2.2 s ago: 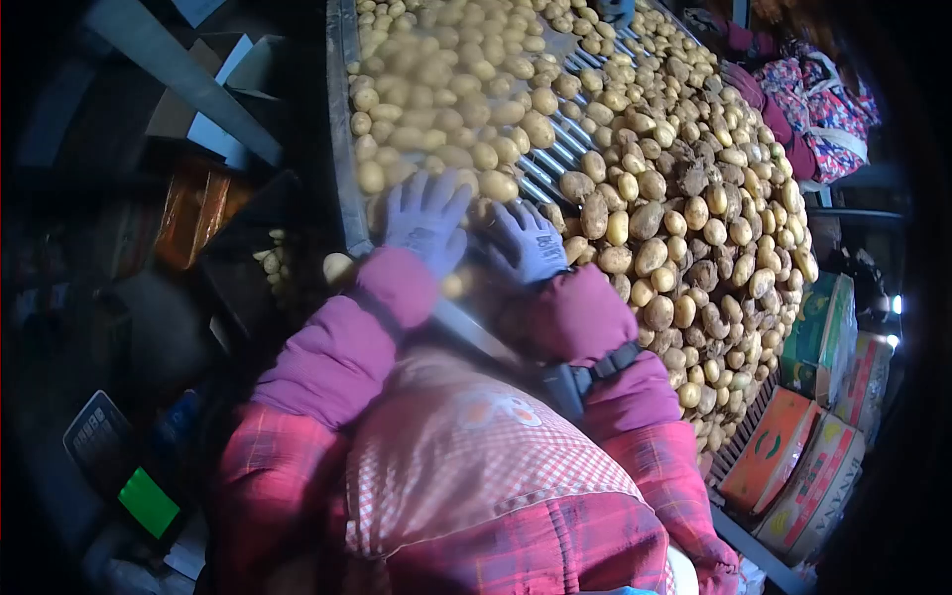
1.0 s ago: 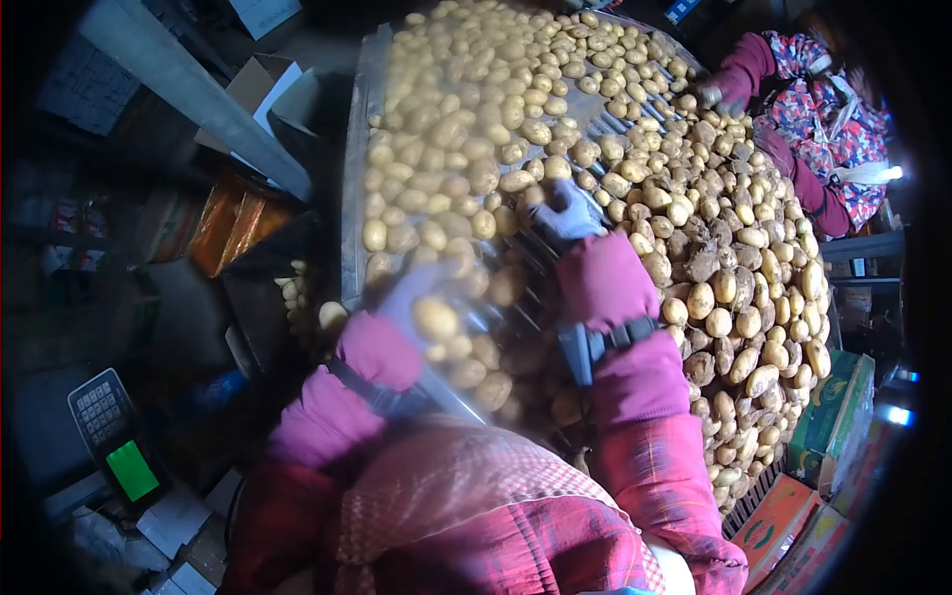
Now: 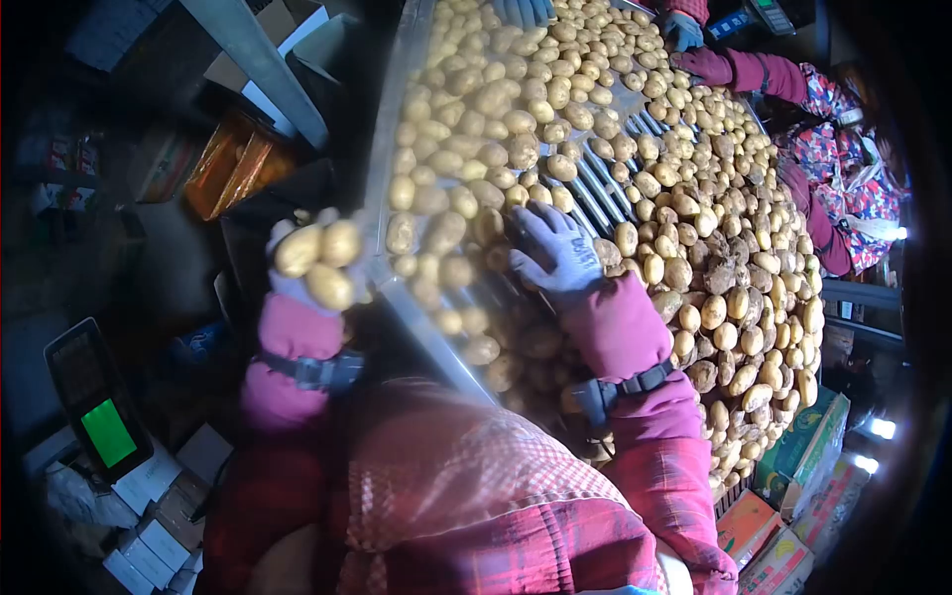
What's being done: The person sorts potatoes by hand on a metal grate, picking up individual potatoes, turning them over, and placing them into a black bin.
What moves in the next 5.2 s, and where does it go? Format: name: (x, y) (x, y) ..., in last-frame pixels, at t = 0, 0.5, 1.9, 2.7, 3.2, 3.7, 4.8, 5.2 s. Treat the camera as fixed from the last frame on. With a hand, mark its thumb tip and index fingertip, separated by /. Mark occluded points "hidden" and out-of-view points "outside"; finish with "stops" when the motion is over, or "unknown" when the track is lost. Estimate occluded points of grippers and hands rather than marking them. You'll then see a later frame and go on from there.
brownish oval potato: hidden hidden hidden hidden hidden hidden (568, 145) (523, 231)
left hand: (288, 232)/(324, 209) (325, 250)/(310, 217) (475, 299)/(464, 293) (467, 307)/(470, 296) (470, 290)/(465, 287) (474, 288)/(464, 283) (476, 292)/(476, 257) (408, 235)/(449, 231)
right hand: (515, 258)/(519, 210) (573, 169)/(581, 138) (460, 232)/(461, 190) (609, 282)/(630, 255) (535, 282)/(564, 239) (491, 309)/(495, 290) (559, 181)/(559, 167) (534, 228)/(523, 207)

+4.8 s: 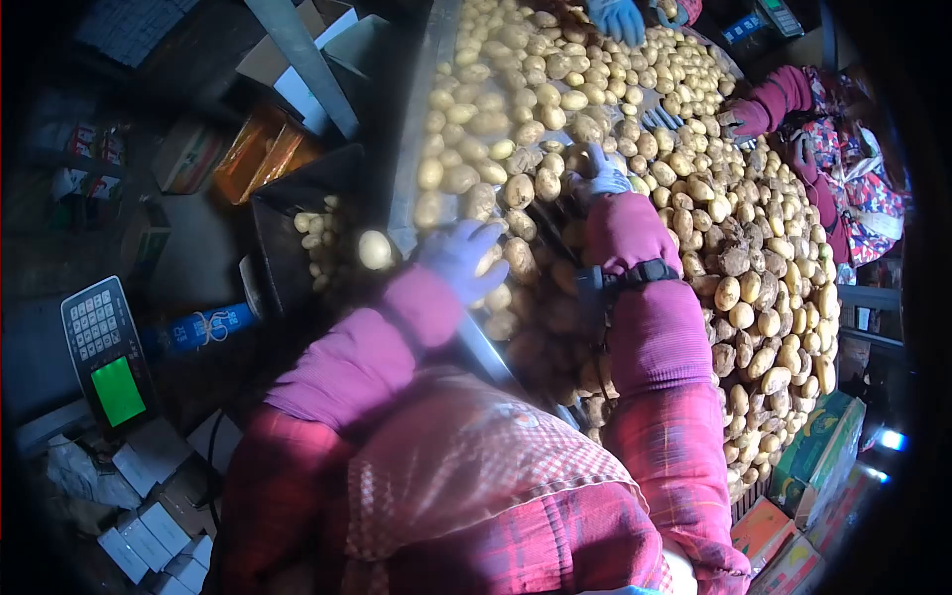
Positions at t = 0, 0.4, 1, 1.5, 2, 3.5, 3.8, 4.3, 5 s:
oval yellow potato: hidden (453, 229) (286, 259) hidden hidden hidden hidden hidden hidden
brownish oval potato: (586, 131) (545, 202) hidden hidden hidden hidden hidden hidden hidden
round greenish potato: hidden hidden hidden hidden hidden (503, 314) (489, 308) (317, 274) (388, 113)
pale speckled potato: hidden hidden hidden hidden hidden (547, 249) (516, 263) (321, 237) hidden
left hand: (500, 263)/(500, 229) (438, 197)/(475, 200) (265, 244)/(274, 234) (501, 347)/(516, 322) (493, 231)/(503, 200) (510, 264)/(536, 268) (494, 285)/(510, 258) (300, 238)/(316, 216) (358, 96)/(378, 108)
right hand: (578, 164)/(579, 152) (555, 197)/(545, 180) (577, 360)/(600, 321) (552, 323)/(556, 290) (570, 218)/(591, 182) (584, 247)/(555, 211) (539, 288)/(525, 239) (555, 284)/(541, 265) (572, 301)/(563, 284)

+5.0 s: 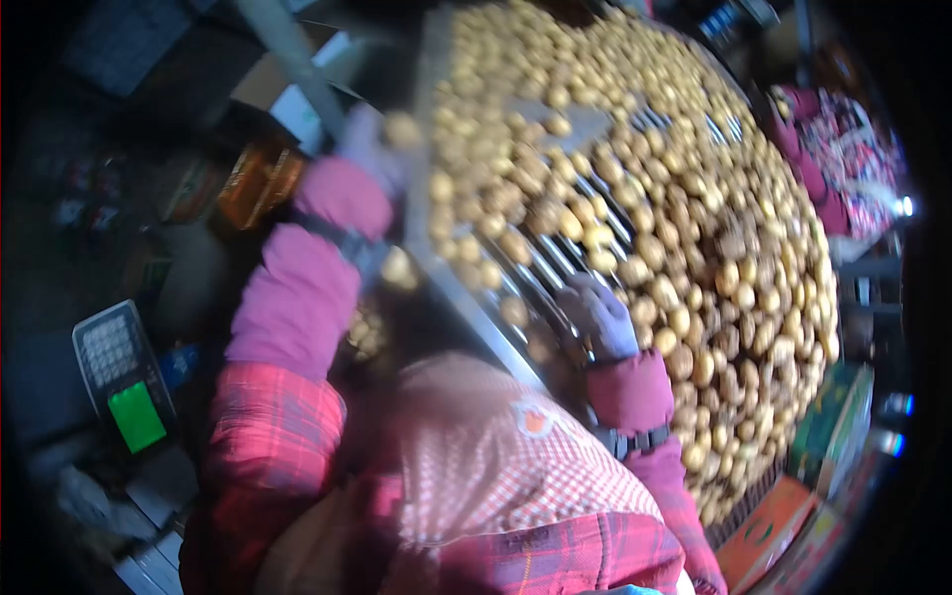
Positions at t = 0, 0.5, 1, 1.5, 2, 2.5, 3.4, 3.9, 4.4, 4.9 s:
large mud-crusted potato: hidden hidden (478, 239) (291, 247) (316, 246) (504, 269) (583, 248) (579, 243) (578, 256) (583, 245)
left hand: (371, 116)/(389, 126) (486, 226)/(503, 239) (447, 209)/(487, 217) (264, 239)/(294, 230) (280, 231)/(329, 245) (475, 224)/(497, 230) (577, 222)/(575, 215) (606, 252)/(586, 230) (564, 224)/(561, 233) (606, 239)/(582, 233)
right hand: (585, 297)/(575, 283) (532, 214)/(550, 193) (591, 207)/(576, 199) (607, 286)/(594, 270) (548, 302)/(540, 288) (484, 283)/(504, 237) (622, 213)/(606, 205) (610, 227)/(590, 231) (615, 238)/(581, 223) (587, 277)/(606, 217)

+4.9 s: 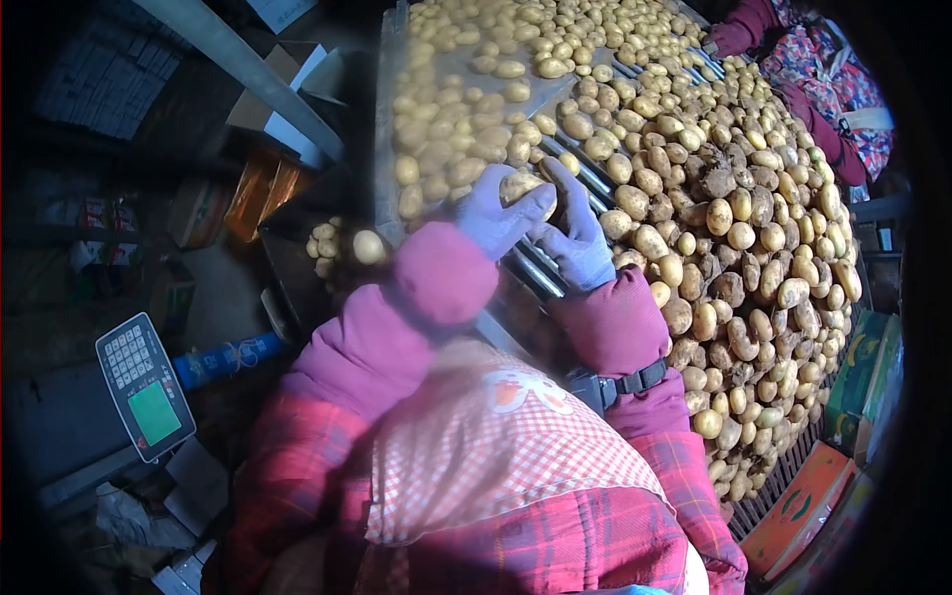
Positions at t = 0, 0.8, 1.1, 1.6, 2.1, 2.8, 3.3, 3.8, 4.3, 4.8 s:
large mud-crusted potato: (525, 193) (487, 216) (476, 209) (427, 222) (306, 261) hidden hidden hidden hidden hidden
smooth yellow potato: hidden hidden hidden hidden hidden hidden hidden (465, 224) (441, 223) (412, 240)
left hand: (544, 182)/(527, 184) (481, 197)/(493, 195) (453, 193)/(486, 183) (399, 184)/(441, 189) (285, 234)/(302, 232) (304, 276)/(318, 275) (458, 242)/(479, 248) (457, 200)/(482, 191) (419, 195)/(468, 200) (388, 217)/(435, 216)
right hand: (529, 224)/(549, 163) (554, 229)/(553, 200) (510, 241)/(511, 193) (540, 221)/(534, 199) (545, 278)/(548, 262) (510, 290)/(515, 280) (559, 202)/(572, 184) (545, 163)/(542, 163) (507, 203)/(514, 167) (488, 198)/(507, 184)

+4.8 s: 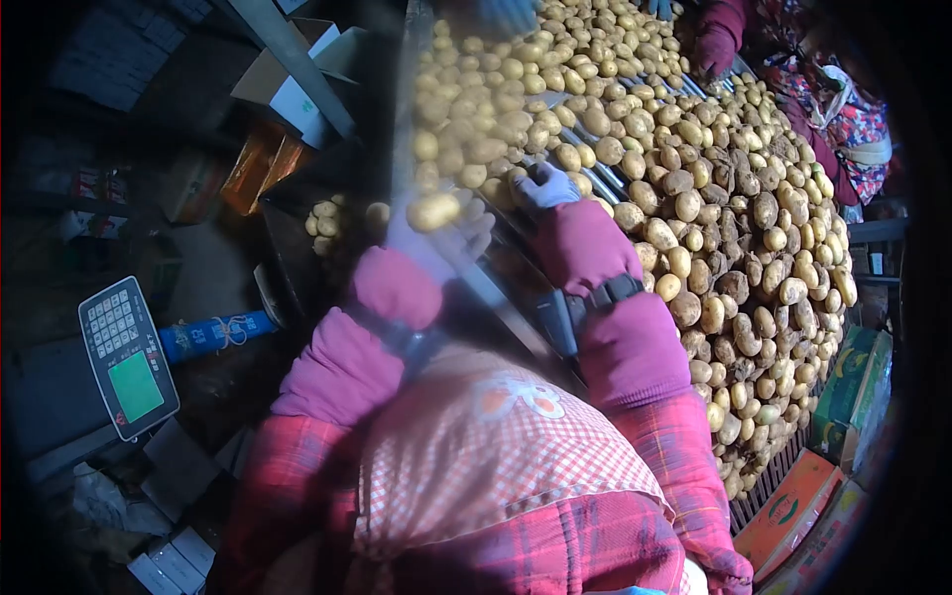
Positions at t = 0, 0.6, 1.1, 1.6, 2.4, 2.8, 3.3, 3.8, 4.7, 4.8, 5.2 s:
smooth yellow potato: (434, 211) (326, 289) hidden hidden hidden hidden hidden hidden hidden hidden hidden
round tan potato: hidden hidden hidden hidden hidden hidden (523, 251) (365, 288) hidden hidden hidden
small dirty potato: hidden hidden hidden hidden hidden hidden hidden hidden (563, 271) (576, 247) (568, 212)
left hand: (412, 185)/(460, 190) (304, 260)/(329, 260) (409, 251)/(427, 237) (394, 258)/(413, 254) (479, 242)/(493, 234) (509, 232)/(514, 228) (517, 224)/(537, 229) (356, 269)/(372, 261) (515, 209)/(521, 183) (515, 218)/(520, 184) (516, 219)/(525, 179)
right hand: (509, 179)/(527, 168) (614, 339)/(629, 300) (554, 293)/(562, 246) (603, 295)/(627, 259) (626, 274)/(630, 245) (598, 279)/(609, 238) (593, 225)/(584, 209) (542, 304)/(529, 275) (565, 287)/(554, 255) (579, 264)/(563, 233) (573, 229)/(552, 210)

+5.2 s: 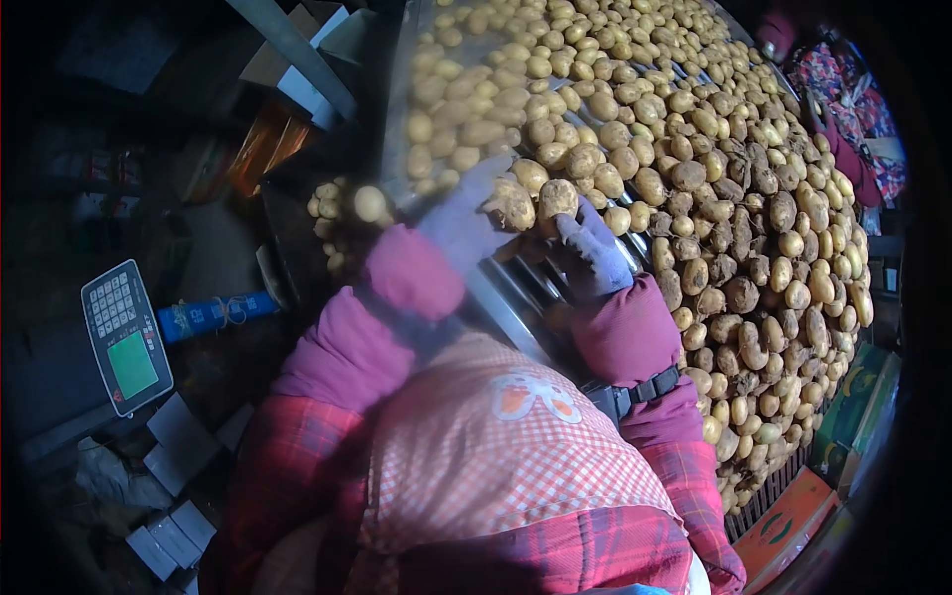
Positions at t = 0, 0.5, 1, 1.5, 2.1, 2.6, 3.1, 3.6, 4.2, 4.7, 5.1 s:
large dirt-patched yellow potato: (509, 205) (520, 215) (542, 212) (529, 213) (535, 196) (545, 246) (509, 194) (462, 220) (500, 257) (477, 239) (463, 223)
left hand: (499, 206)/(512, 163) (502, 185)/(504, 168) (524, 186)/(518, 164) (515, 222)/(507, 193) (517, 205)/(538, 227) (536, 252)/(553, 235) (480, 175)/(523, 170) (447, 180)/(472, 190) (502, 233)/(521, 228) (478, 196)/(495, 187) (450, 183)/(479, 179)
right hand: (560, 220)/(542, 198) (524, 244)/(533, 190) (584, 218)/(548, 196) (557, 210)/(543, 204) (555, 209)/(563, 182) (547, 216)/(543, 213) (597, 235)/(596, 223) (567, 237)/(580, 206) (551, 239)/(540, 181) (535, 256)/(527, 232) (561, 186)/(570, 143)

